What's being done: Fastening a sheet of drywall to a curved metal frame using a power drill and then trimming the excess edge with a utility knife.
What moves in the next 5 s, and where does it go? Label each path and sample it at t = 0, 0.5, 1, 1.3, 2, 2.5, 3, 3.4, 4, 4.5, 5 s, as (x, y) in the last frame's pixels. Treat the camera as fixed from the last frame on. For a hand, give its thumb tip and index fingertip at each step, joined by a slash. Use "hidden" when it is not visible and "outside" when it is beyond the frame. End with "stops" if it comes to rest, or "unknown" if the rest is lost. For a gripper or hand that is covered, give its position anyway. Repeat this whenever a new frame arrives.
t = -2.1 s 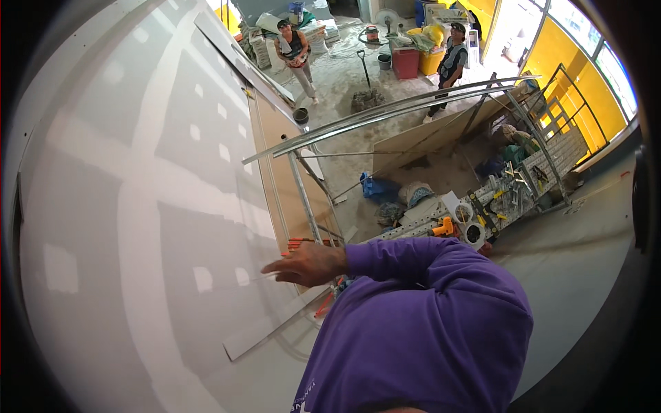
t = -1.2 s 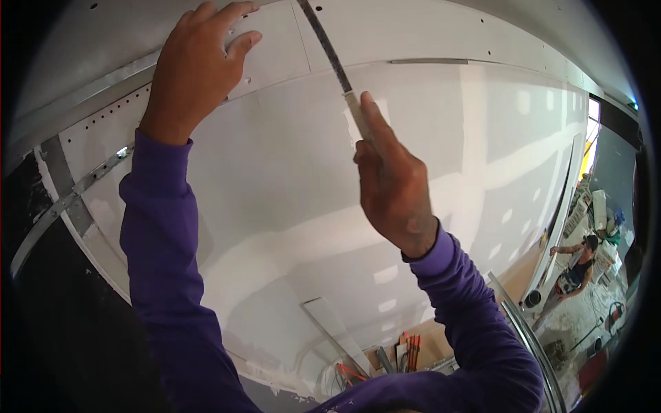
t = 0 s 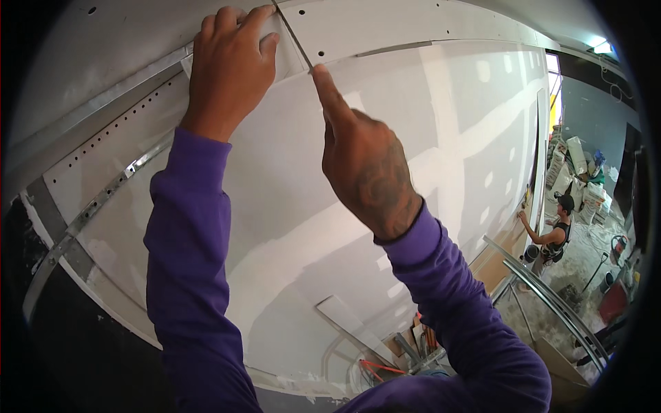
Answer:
narrow hand saw with pale handle: (310, 66) (302, 60) (296, 41) (298, 43) (293, 42) (296, 48) (301, 54) (292, 42) (303, 64) (291, 46) (304, 63)
left hand: (271, 33)/(272, 5) (270, 39)/(272, 7) (273, 79)/(262, 20) (273, 75)/(270, 11) (274, 75)/(270, 11) (273, 79)/(264, 13) (275, 82)/(247, 19) (274, 82)/(249, 20) (272, 82)/(243, 19) (278, 84)/(246, 21) (272, 81)/(242, 22)
right hand: (337, 122)/(326, 69) (329, 110)/(317, 67) (317, 84)/(308, 42) (318, 92)/(307, 48) (317, 90)/(305, 49) (320, 98)/(308, 57) (323, 101)/(311, 57) (323, 94)/(308, 48) (328, 110)/(317, 69) (326, 101)/(309, 54) (329, 110)/(317, 69)

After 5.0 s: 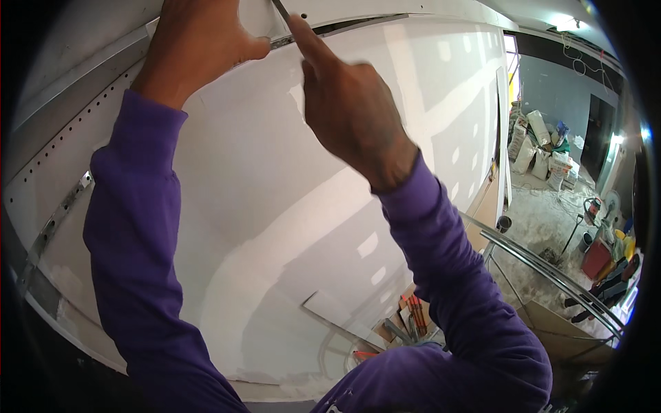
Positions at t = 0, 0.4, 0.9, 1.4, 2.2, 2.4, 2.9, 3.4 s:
narrow hand saw with pale handle: (288, 19) (279, 4) (294, 38) (283, 15) (295, 46) (283, 23) (287, 26) (301, 77)
left hand: (248, 43)/outside (249, 42)/outside (260, 46)/outside (252, 43)/outside (258, 49)/outside (234, 43)/outside (262, 47)/outside (257, 48)/outside
right hand: (315, 69)/(302, 25) (306, 64)/(296, 13) (313, 88)/(305, 33) (306, 71)/(298, 18) (311, 94)/(307, 44) (301, 79)/(296, 27) (300, 82)/(302, 27) (319, 129)/(317, 77)

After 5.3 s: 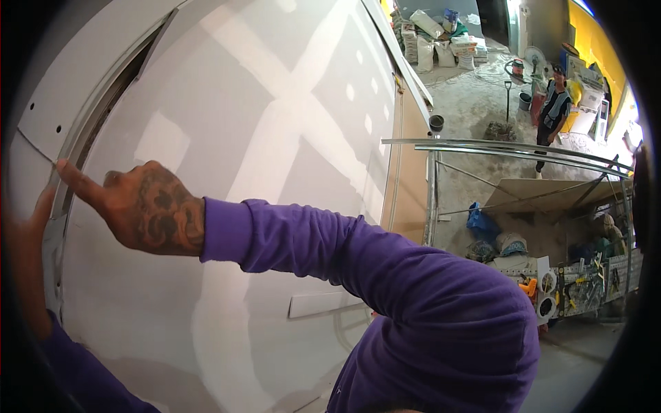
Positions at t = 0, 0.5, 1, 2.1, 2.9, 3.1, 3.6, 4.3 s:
narrow hand saw with pale handle: (56, 165) (52, 166) (85, 178) (79, 152) (105, 166) (99, 171) (77, 162) (82, 183)
right hand: (117, 210)/(76, 156) (105, 207)/(75, 160) (140, 213)/(90, 165) (131, 187)/(88, 152) (150, 192)/(110, 164) (147, 194)/(106, 165) (125, 198)/(82, 161) (130, 200)/(92, 168)

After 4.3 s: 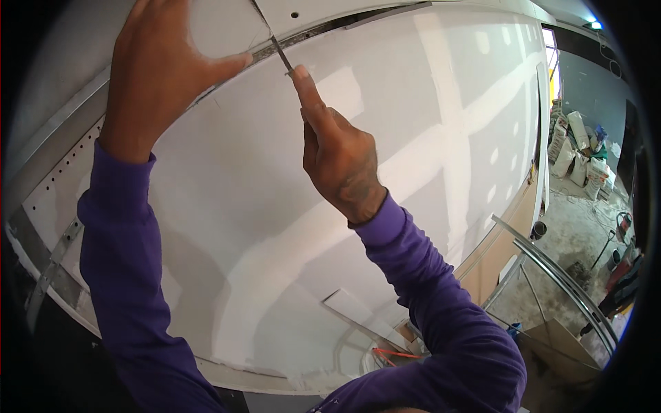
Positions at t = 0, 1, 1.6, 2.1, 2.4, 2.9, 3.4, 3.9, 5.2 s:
narrow hand saw with pale handle: (289, 67) (373, 111) (285, 17) (297, 36) (343, 123) (399, 243) (428, 262) (522, 248) (295, 36)
small rectangular drywall piece: (202, 29) (221, 31) (220, 32) (223, 35) (226, 36) (227, 28) (257, 207) (410, 315) hidden
left hand: (213, 52)/outside (239, 53)/outside (231, 56)/outside (245, 67)/outside (245, 66)/outside (230, 51)/outside (265, 254)/(244, 150) (427, 318)/(400, 303) (301, 47)/(286, 2)
right hand: (322, 116)/(315, 64) (388, 160)/(389, 113) (320, 84)/(300, 19) (330, 101)/(314, 37) (371, 185)/(362, 136) (415, 269)/(409, 240) (442, 276)/(438, 253) (530, 260)/(526, 251) (314, 84)/(307, 42)

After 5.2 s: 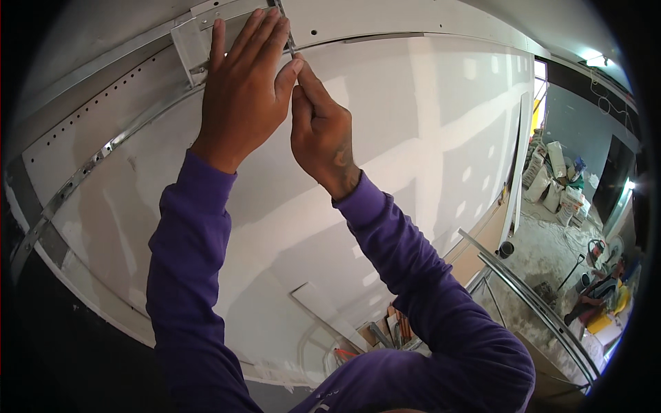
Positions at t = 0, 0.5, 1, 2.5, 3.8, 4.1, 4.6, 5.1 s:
narrow hand saw with pale handle: (291, 46) (291, 48) hidden (287, 28) (286, 40) (302, 84) (426, 328) (421, 344)
left hand: (295, 57)/(291, 16) (294, 57)/(288, 18) (295, 59)/(287, 18) (268, 49)/(254, 1) (279, 64)/(277, 11) (283, 97)/(291, 58) (359, 284)/(361, 274) (376, 377)/(374, 374)
right hand: (300, 90)/(301, 53) (298, 87)/(297, 54) (295, 88)/(295, 52) (299, 77)/(293, 35) (294, 89)/(296, 45) (314, 134)/(307, 97) (428, 345)/(427, 333) (427, 361)/(427, 349)

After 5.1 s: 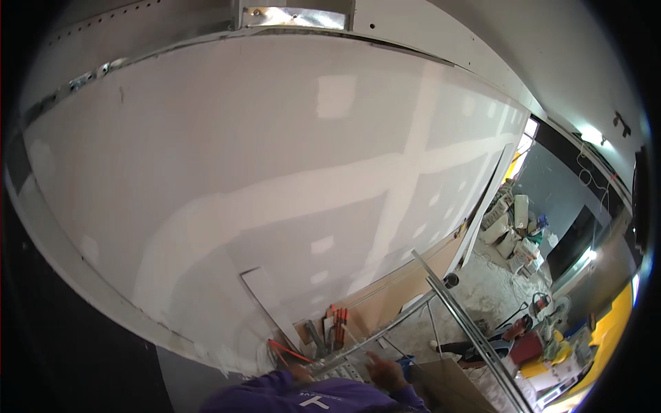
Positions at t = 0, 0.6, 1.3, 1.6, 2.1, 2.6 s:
narrow hand saw with pale handle: (364, 349) (377, 375) (372, 358) (369, 349) outside outside
left hand: (312, 374)/(309, 371) (316, 377)/(310, 378) (310, 354)/(301, 357) (308, 352)/(300, 351) (314, 370)/(301, 362) (318, 384)/(320, 362)
right hand: (367, 366)/(368, 355) (384, 385)/(382, 376) (357, 358)/(355, 346) (373, 363)/(373, 357) outside outside

